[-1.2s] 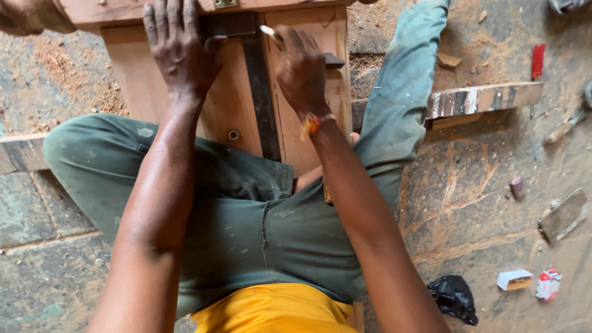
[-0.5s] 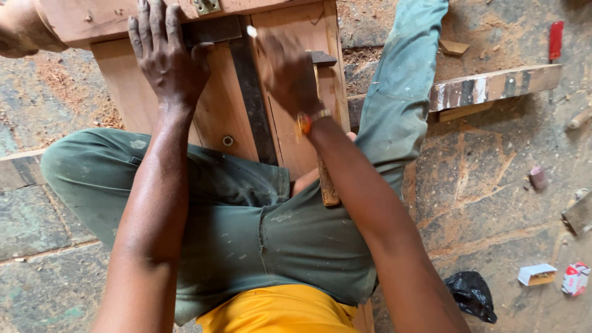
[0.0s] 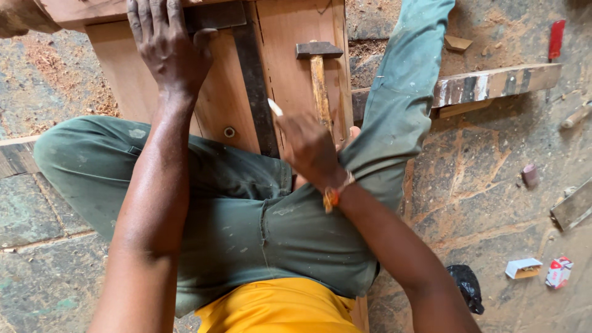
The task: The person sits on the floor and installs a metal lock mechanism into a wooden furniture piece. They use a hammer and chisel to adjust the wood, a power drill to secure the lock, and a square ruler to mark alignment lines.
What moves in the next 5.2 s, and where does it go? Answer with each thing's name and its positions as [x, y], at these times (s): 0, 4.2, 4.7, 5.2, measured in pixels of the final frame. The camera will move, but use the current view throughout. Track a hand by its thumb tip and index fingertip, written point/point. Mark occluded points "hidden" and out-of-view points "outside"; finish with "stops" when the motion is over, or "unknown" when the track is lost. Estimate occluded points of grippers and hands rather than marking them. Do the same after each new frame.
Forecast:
white pen with blue cap: [279, 113] [283, 148] [284, 143] [279, 44]
right hand: [293, 132]/[282, 122] [290, 158]/[285, 150] [294, 159]/[289, 153] [286, 59]/[285, 46]

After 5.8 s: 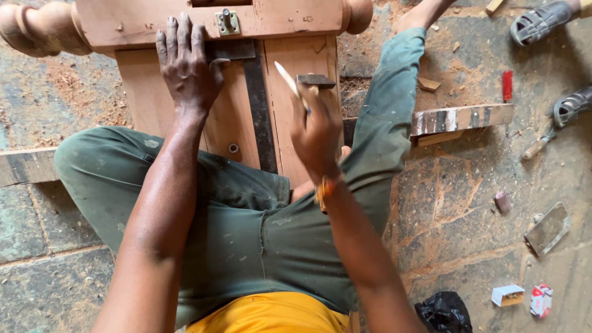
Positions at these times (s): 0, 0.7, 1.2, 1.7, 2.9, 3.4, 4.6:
dark metal try square: [254, 88] [254, 86] [278, 103] [465, 177] [416, 198] stops
white pen with blue cap: [290, 83] [291, 126] [313, 140] [469, 228] [410, 210] [407, 215] [407, 215]
left hand: [214, 58]/[195, 29] [267, 100]/[240, 90] [291, 117]/[283, 123] [298, 175]/[297, 155] [218, 144]/[208, 131] [224, 184]/[219, 182] [232, 195]/[227, 192]
right hand: [297, 102]/[301, 94] [271, 167]/[289, 141] [295, 192]/[314, 160] [444, 243]/[472, 241] [389, 211]/[411, 209] [334, 155]/[344, 142] [219, 159]/[225, 154]

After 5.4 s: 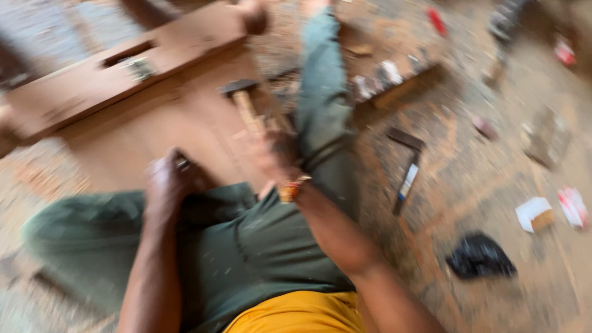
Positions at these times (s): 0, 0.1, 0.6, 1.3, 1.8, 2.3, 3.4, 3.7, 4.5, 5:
wooden-handled hammer: [256, 130] [256, 128] [389, 131] [364, 163] stops
small round metal nut: [182, 164] [177, 162] [178, 169] [176, 156] [167, 153] [172, 138] stops
left hand: [190, 166]/[183, 162] [192, 167]/[183, 163] [189, 168]/[176, 167] [185, 159]/[178, 153] [176, 151]/[169, 149] [177, 137]/[172, 133] stops
right hand: [250, 136]/[252, 122] [247, 135]/[252, 123] [381, 134]/[385, 133] [367, 128]/[380, 122] [242, 122]/[253, 94] [248, 111]/[258, 90] stops

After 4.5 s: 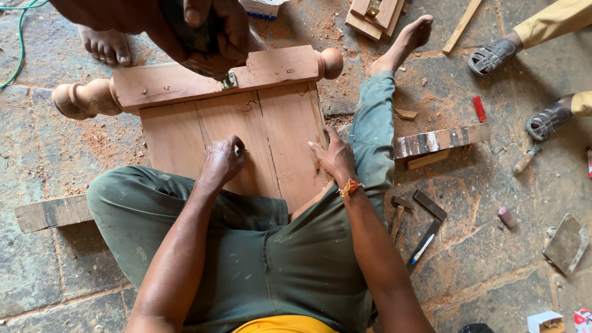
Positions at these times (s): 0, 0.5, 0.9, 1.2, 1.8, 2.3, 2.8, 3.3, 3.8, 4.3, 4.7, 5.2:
right hand: [311, 145]/[324, 130] [310, 145]/[325, 129] [310, 145]/[325, 130] [310, 145]/[324, 129] [310, 144]/[325, 129] [310, 144]/[324, 130] [310, 144]/[325, 130] [310, 144]/[325, 128] [311, 144]/[325, 128] [311, 144]/[324, 130] [311, 144]/[327, 129] [308, 218]/[313, 219]

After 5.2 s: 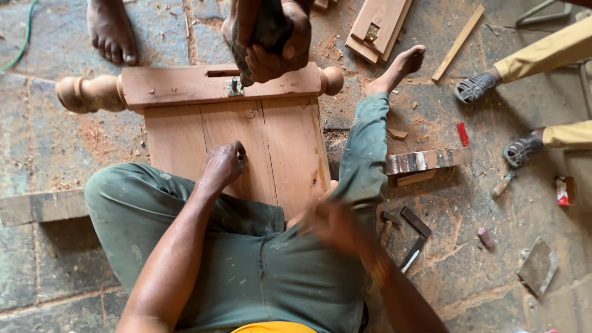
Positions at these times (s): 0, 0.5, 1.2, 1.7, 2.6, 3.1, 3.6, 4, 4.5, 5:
small round metal nut: [240, 157] [240, 157] [240, 152] [231, 86] [238, 91] [241, 93] [241, 93] [241, 92] [234, 84] [234, 84]
left hand: [240, 158]/[241, 153] [241, 160]/[241, 154] [244, 155]/[242, 149] [235, 89]/[229, 83] [249, 95]/[250, 90] [251, 104]/[239, 85] [238, 99]/[254, 85] [243, 101]/[241, 66] [233, 70]/[237, 64] [207, 60]/[209, 52]
right hand: [308, 225]/[312, 226] outside [326, 314]/[334, 317] [333, 201]/[341, 200] [330, 188]/[343, 200] [332, 190]/[343, 203] [332, 191]/[344, 204] [333, 191]/[343, 203] [329, 181]/[336, 184] [250, 112]/[267, 97]

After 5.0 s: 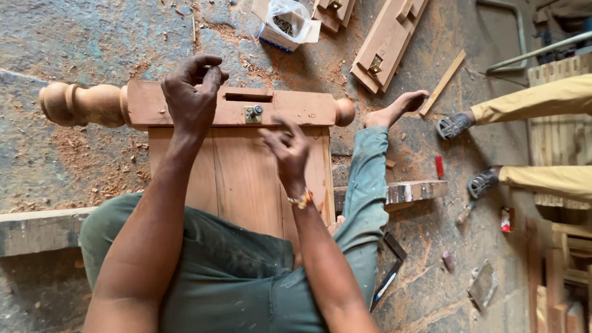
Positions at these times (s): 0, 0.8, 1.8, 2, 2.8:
left hand: [214, 67]/[218, 58] [221, 72]/[224, 67] [230, 79]/[232, 76] [229, 78]/[232, 75] [230, 107]/[239, 90]
right hand: [256, 133]/[273, 114] [249, 137]/[280, 108] [256, 136]/[270, 123] [249, 136]/[276, 105] [265, 174]/[271, 161]

